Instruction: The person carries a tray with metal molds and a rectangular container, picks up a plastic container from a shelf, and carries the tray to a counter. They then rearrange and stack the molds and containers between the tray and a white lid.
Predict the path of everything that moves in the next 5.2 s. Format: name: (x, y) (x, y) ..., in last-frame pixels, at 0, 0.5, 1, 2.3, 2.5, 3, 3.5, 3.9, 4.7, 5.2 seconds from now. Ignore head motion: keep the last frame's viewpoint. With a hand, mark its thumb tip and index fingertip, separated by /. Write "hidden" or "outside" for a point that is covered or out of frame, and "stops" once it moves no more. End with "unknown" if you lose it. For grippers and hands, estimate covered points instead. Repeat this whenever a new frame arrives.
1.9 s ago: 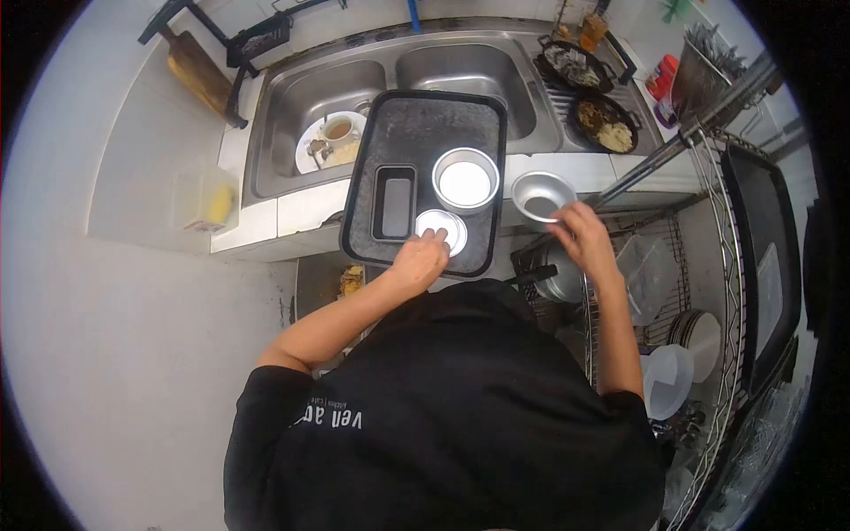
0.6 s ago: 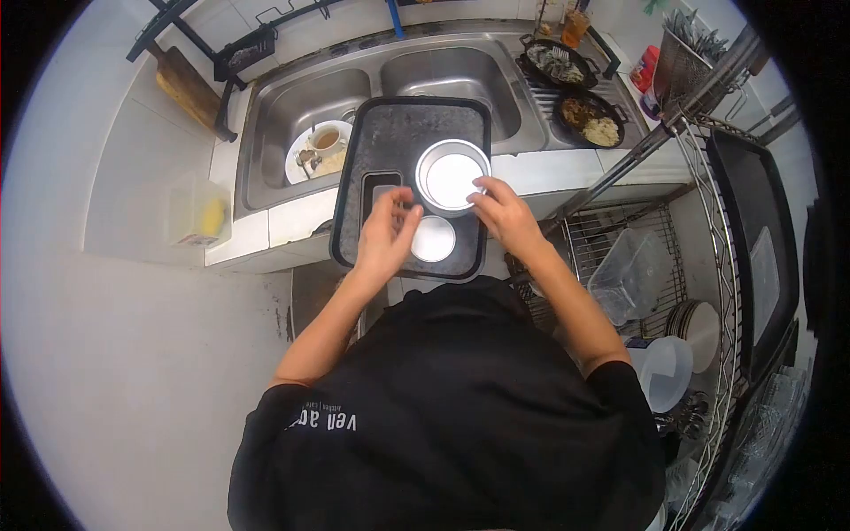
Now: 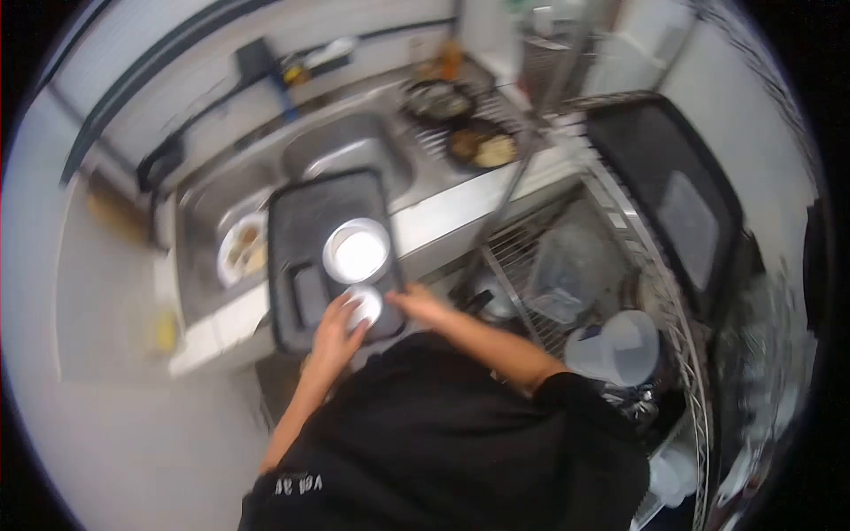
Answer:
black serving tray: (332, 259) (359, 269) (398, 303) outside outside outside outside outside outside outside
dark rectangular loaf pan: (308, 293) (323, 315) (341, 354) outside outside outside outside outside outside outside
stack of round metal molds: (357, 252) (375, 274) (441, 326) outside outside outside outside outside outside outside
round metal mold: (357, 250) (375, 274) (444, 334) outside outside outside outside outside outside outside
small round metal base plate: (361, 307) (377, 335) (393, 399) outside outside outside outside outside outside outside
left hand: (365, 318)/(358, 298) (275, 269)/(264, 255) (305, 254)/(337, 259) outside outside outside unknown
right hand: (387, 293)/(406, 287) (421, 304)/(424, 305) (455, 397)/(454, 388) outside outside outside outside outside outside outside

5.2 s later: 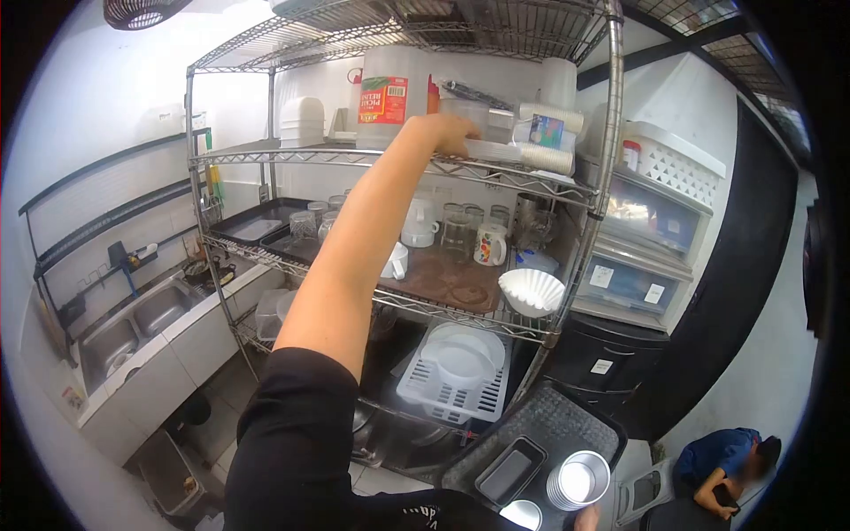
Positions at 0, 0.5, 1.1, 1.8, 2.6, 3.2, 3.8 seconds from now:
black serving tray: (535, 457) (534, 458) (539, 458) (535, 472) (540, 496) (539, 498) hidden
dark rectangular loaf pan: (510, 470) (512, 474) (517, 473) (510, 484) (515, 511) (517, 515) hidden
stack of round metal molds: (578, 481) (575, 483) (580, 483) (578, 490) (578, 517) (580, 524) hidden
round metal mold: (583, 477) (582, 479) (586, 478) (586, 486) (585, 514) (586, 522) hidden
small round metal base plate: (521, 516) (522, 518) (529, 514) (526, 527) outside outside hidden
left hand: (463, 153)/(478, 136) (513, 133)/(510, 116) (405, 108)/(355, 109) (491, 398)/(487, 357) (486, 496)/(489, 485) (485, 497)/(485, 485) (358, 370)/(347, 351)
right hand: (590, 491)/(580, 492) (589, 491)/(578, 493) (581, 507)/(571, 515) (593, 499)/(587, 500) unknown

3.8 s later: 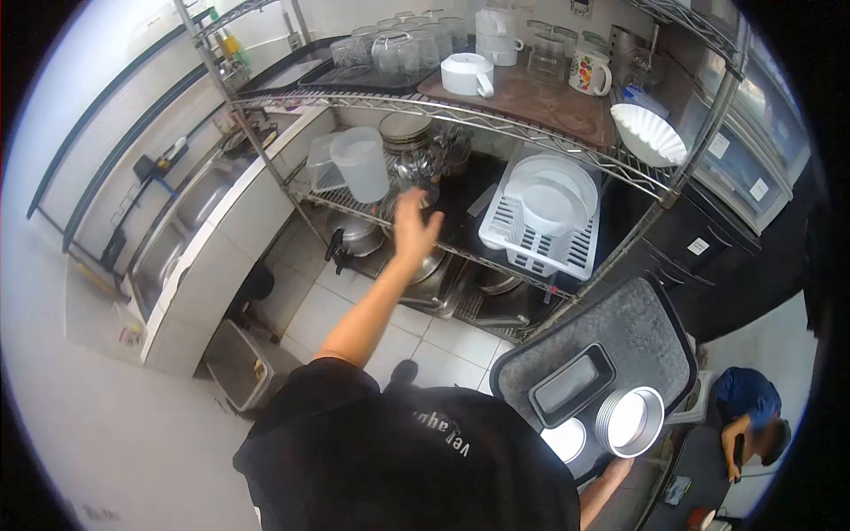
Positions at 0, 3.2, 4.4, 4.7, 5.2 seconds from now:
black serving tray: hidden hidden (462, 318) (459, 330) (452, 345)
stack of round metal molds: hidden hidden (468, 361) (462, 373) (453, 380)
round metal mold: hidden hidden (473, 363) (468, 374) (458, 383)
clear rectangular plastic container: (324, 162) (325, 152) (347, 163) stops
left hand: (438, 213)/(424, 190) (330, 152)/(310, 137) (344, 183)/(326, 176) (345, 186)/(333, 176) (333, 189)/(335, 177)

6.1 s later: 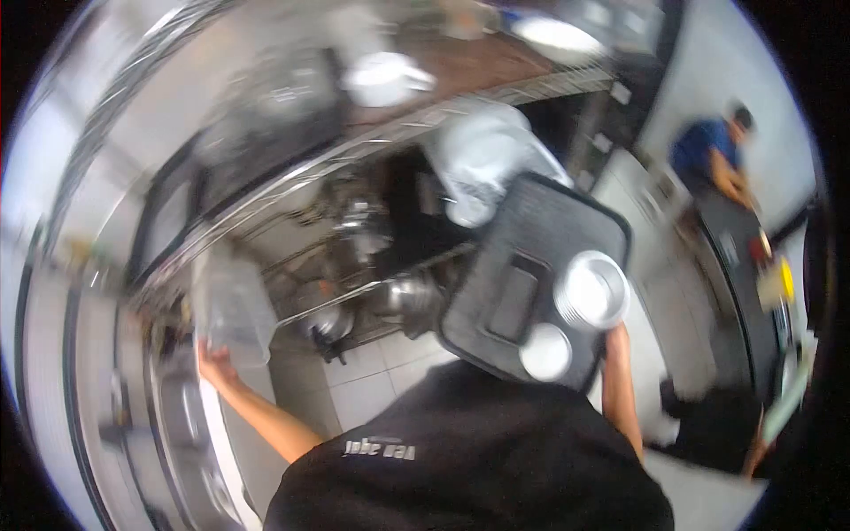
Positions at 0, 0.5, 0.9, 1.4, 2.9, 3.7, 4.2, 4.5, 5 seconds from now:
black serving tray: (539, 281) (516, 272) (527, 286) (548, 297) (567, 323) (660, 330) (697, 331) (729, 293) (751, 279)
dark rectangular loaf pan: (514, 299) (503, 294) (505, 304) (525, 306) (538, 333) (634, 329) (675, 319) (709, 280) (733, 262)
stack of round metal molds: (590, 292) (571, 277) (577, 294) (595, 317) (598, 364) (676, 372) (700, 370) (734, 325) (752, 301)
round metal mold: (595, 288) (577, 269) (582, 289) (602, 314) (604, 363) (679, 373) (703, 370) (735, 325) (753, 302)
small round metal base plate: (546, 352) (541, 338) (538, 353) (542, 364) (534, 389) (623, 381) (663, 362) (704, 312) (730, 287)
clear rectangular plastic container: (232, 305) (38, 337) (43, 170) (75, 118) hidden hidden hidden hidden hidden
left hand: (199, 339)/(206, 335) (63, 419)/(53, 390) (14, 238)/(17, 216) (59, 172)/(61, 197) (296, 330)/(435, 446) (734, 261)/(758, 335) (713, 250)/(708, 245) (710, 242)/(706, 256) (732, 231)/(736, 250)
right hand: (611, 308)/(603, 301) (594, 284)/(579, 282) (598, 304)/(588, 296) (613, 332)/(605, 324) (610, 382)/(606, 373) (684, 389)/(683, 382) (708, 386)/(706, 381) (734, 347)/(732, 348) (763, 324)/(754, 329)

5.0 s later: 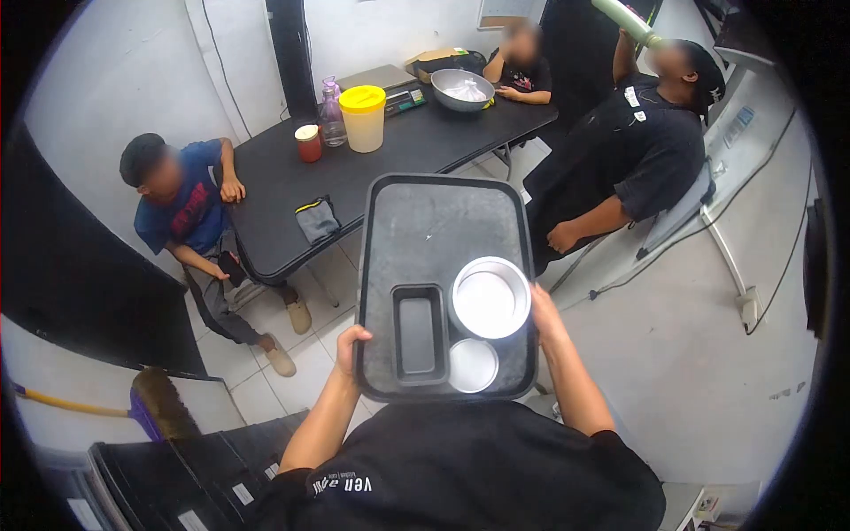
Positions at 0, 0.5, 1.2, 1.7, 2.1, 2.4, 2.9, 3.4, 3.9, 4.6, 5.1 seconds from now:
black serving tray: (446, 285) (441, 170) (459, 117) (464, 86) (465, 74) (468, 69) (475, 64) (535, 90) (596, 130) (606, 137) (611, 133)
dark rectangular loaf pan: (418, 335) (410, 210) (437, 141) (437, 104) (438, 88) (441, 80) (438, 68) (492, 85) (555, 112) (574, 122) (582, 118)
stack of round metal molds: (490, 300) (469, 176) (488, 120) (492, 91) (492, 78) (495, 68) (495, 57) (558, 95) (609, 141) stops
round metal mold: (491, 297) (469, 174) (488, 118) (495, 90) (495, 75) (499, 65) (497, 53) (562, 92) (612, 140) stops
small round metal base plate: (471, 365) (467, 232) (482, 155) (475, 119) (471, 103) (472, 94) (485, 85) (536, 114) (582, 149) (591, 149) (597, 141)
left hand: (364, 328)/(393, 316) (366, 206)/(392, 191) (402, 134)/(428, 129) (406, 89)/(432, 89) (410, 72)/(436, 74) (409, 67)/(435, 68) (418, 57)/(439, 54) (479, 63)/(499, 71) (547, 98)/(567, 109) (569, 111)/(579, 122) (576, 110)/(584, 118)
right hand: (524, 273)/(511, 275) (600, 133)/(609, 127) (543, 131)/(536, 135) (524, 102)/(522, 109) (518, 90)/(524, 98) (526, 80)/(528, 87) (575, 78)/(558, 92) (603, 121)/(593, 131) (621, 166)/(625, 178) (620, 163)/(626, 170) (623, 154)/(626, 160)

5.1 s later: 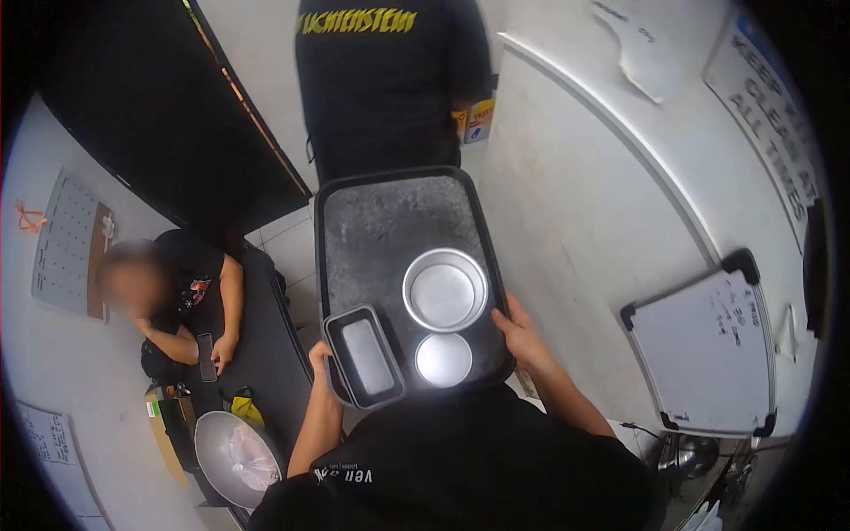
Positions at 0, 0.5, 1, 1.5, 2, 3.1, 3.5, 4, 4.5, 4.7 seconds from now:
black serving tray: (410, 281) (370, 176) (364, 156) (369, 105) (414, 85) (526, 39) (536, 39) (558, 27) (579, 38) (592, 35)
dark rectangular loaf pan: (364, 357) (344, 232) (342, 196) (335, 130) (375, 100) (488, 37) (502, 37) (531, 26) (553, 32) (569, 30)
stack of round metal molds: (445, 292) (403, 175) (390, 153) (379, 109) (421, 90) (526, 44) (538, 44) (559, 30) (578, 39) (591, 36)
round metal mold: (445, 288) (402, 173) (390, 151) (380, 108) (422, 89) (527, 43) (539, 43) (560, 30) (579, 39) (591, 36)
small round metal base plate: (444, 358) (406, 226) (391, 192) (373, 134) (402, 110) (507, 50) (522, 49) (550, 35) (569, 42) (584, 41)
left hand: (327, 344)/(348, 326) (315, 228)/(327, 226) (317, 182)/(325, 188) (326, 124)/(332, 126) (373, 91)/(376, 96) (486, 34)/(487, 41) (500, 35)/(501, 42) (527, 24)/(527, 29) (553, 30)/(553, 33) (568, 27)/(567, 29)
right hand: (493, 306)/(492, 285) (442, 179)/(442, 169) (423, 157)/(425, 150) (408, 108)/(415, 105) (440, 95)/(449, 101) (541, 44)/(549, 53) (553, 45)/(560, 53) (575, 32)/(582, 39) (595, 47)/(599, 52) (609, 46)/(613, 51)

